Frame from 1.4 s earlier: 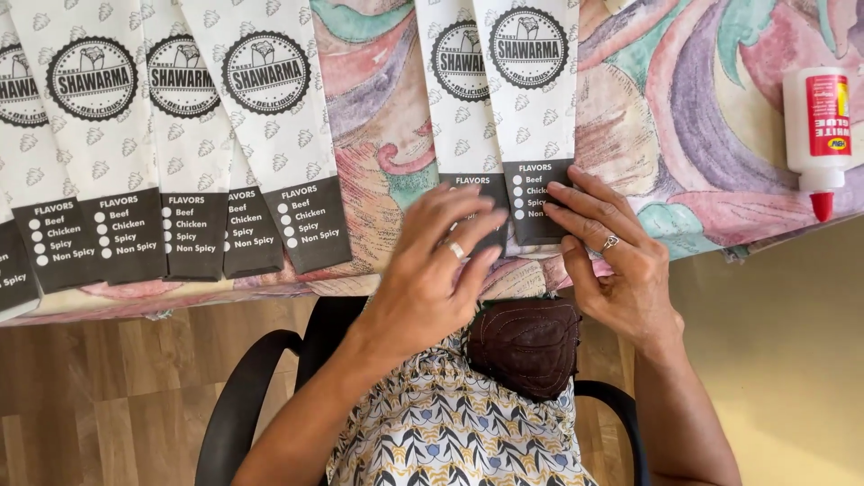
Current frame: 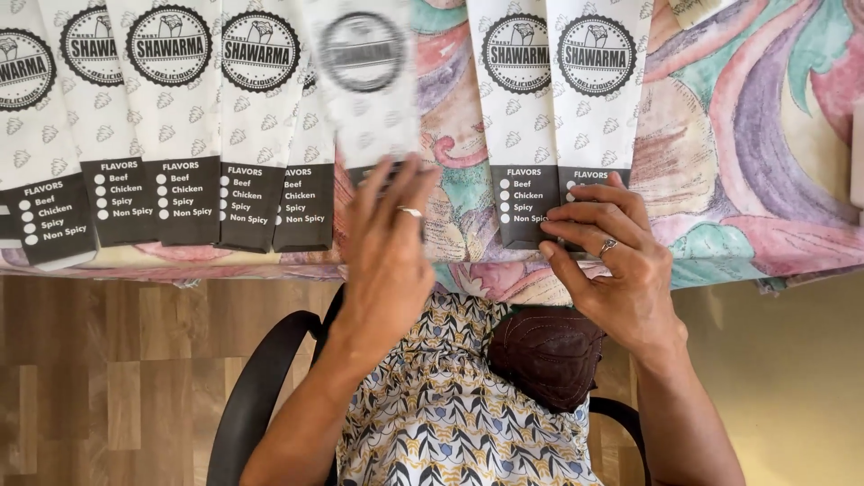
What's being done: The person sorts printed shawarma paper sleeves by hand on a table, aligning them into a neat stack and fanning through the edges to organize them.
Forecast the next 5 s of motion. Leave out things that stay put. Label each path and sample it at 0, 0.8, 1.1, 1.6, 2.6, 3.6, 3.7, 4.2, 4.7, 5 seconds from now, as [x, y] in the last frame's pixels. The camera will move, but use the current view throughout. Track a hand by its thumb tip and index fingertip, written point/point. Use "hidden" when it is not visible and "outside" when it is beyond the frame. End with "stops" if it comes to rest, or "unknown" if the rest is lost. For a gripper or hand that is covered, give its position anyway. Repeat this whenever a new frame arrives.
white and black shawarma sleeve: [367, 101] [457, 106] stops
white and black shawarma sleeve: [255, 105] [255, 105] [255, 105] [255, 105] [383, 107] [397, 104] stops
white and black shawarma sleeve: [311, 115] [311, 115] [311, 115] [311, 115] [311, 115] [324, 106] [328, 104] [311, 111] [316, 103] [324, 102]
white and black shawarma sleeve: [177, 97] [177, 97] [177, 97] [177, 97] [177, 97] [177, 97] [177, 97] [177, 97] [177, 97] [212, 102]
left hand: [420, 232]/[436, 165] [463, 239]/[464, 230] [461, 236]/[463, 224] [350, 229]/[355, 189] [390, 247]/[381, 231] [359, 226]/[355, 172] [371, 219]/[360, 173] [325, 242]/[318, 225] [279, 231]/[295, 204] [255, 223]/[235, 169]
right hand: [541, 243]/[545, 230] [543, 239]/[544, 228] [480, 247]/[488, 233] [479, 241]/[474, 232] [404, 251]/[406, 231] [408, 246]/[395, 229] [408, 245]/[395, 228] [350, 252]/[345, 233] [350, 233]/[335, 221] [349, 236]/[318, 215]

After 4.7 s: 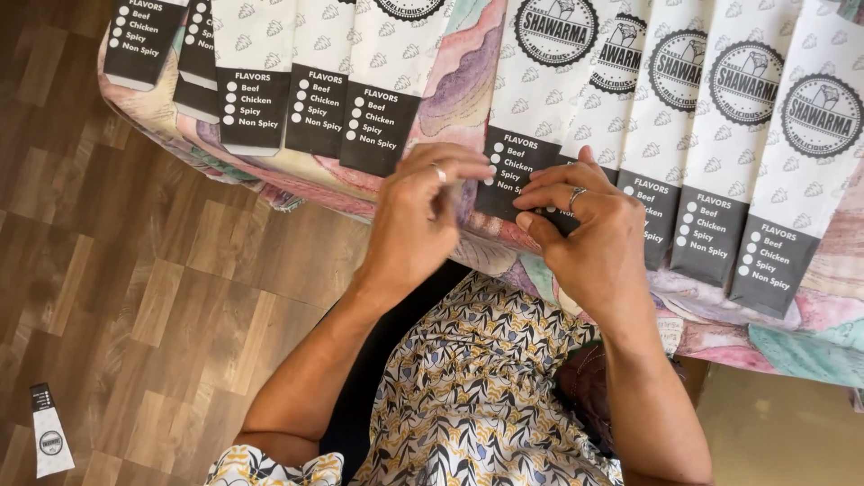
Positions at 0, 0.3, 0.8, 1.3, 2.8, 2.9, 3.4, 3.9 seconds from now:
white and black shawarma sleeve: [394, 46] [427, 51] [485, 54] [466, 65] [424, 71] stops
white and black shawarma sleeve: [325, 36] [325, 36] [325, 36] [325, 36] [386, 32] [381, 35] [392, 41] [395, 40]
left hand: [447, 191]/[480, 170] [416, 176]/[435, 120] [470, 197]/[479, 157] [422, 195]/[426, 179] [379, 166]/[383, 130] [374, 166]/[377, 131] [408, 174]/[397, 136] [360, 173]/[364, 159]
right hand: [517, 215]/[513, 199] [521, 217]/[503, 188] [524, 227]/[502, 203] [439, 202]/[439, 194] [454, 211]/[438, 187] [453, 212]/[438, 189] [454, 208]/[434, 184] [461, 203]/[435, 176]

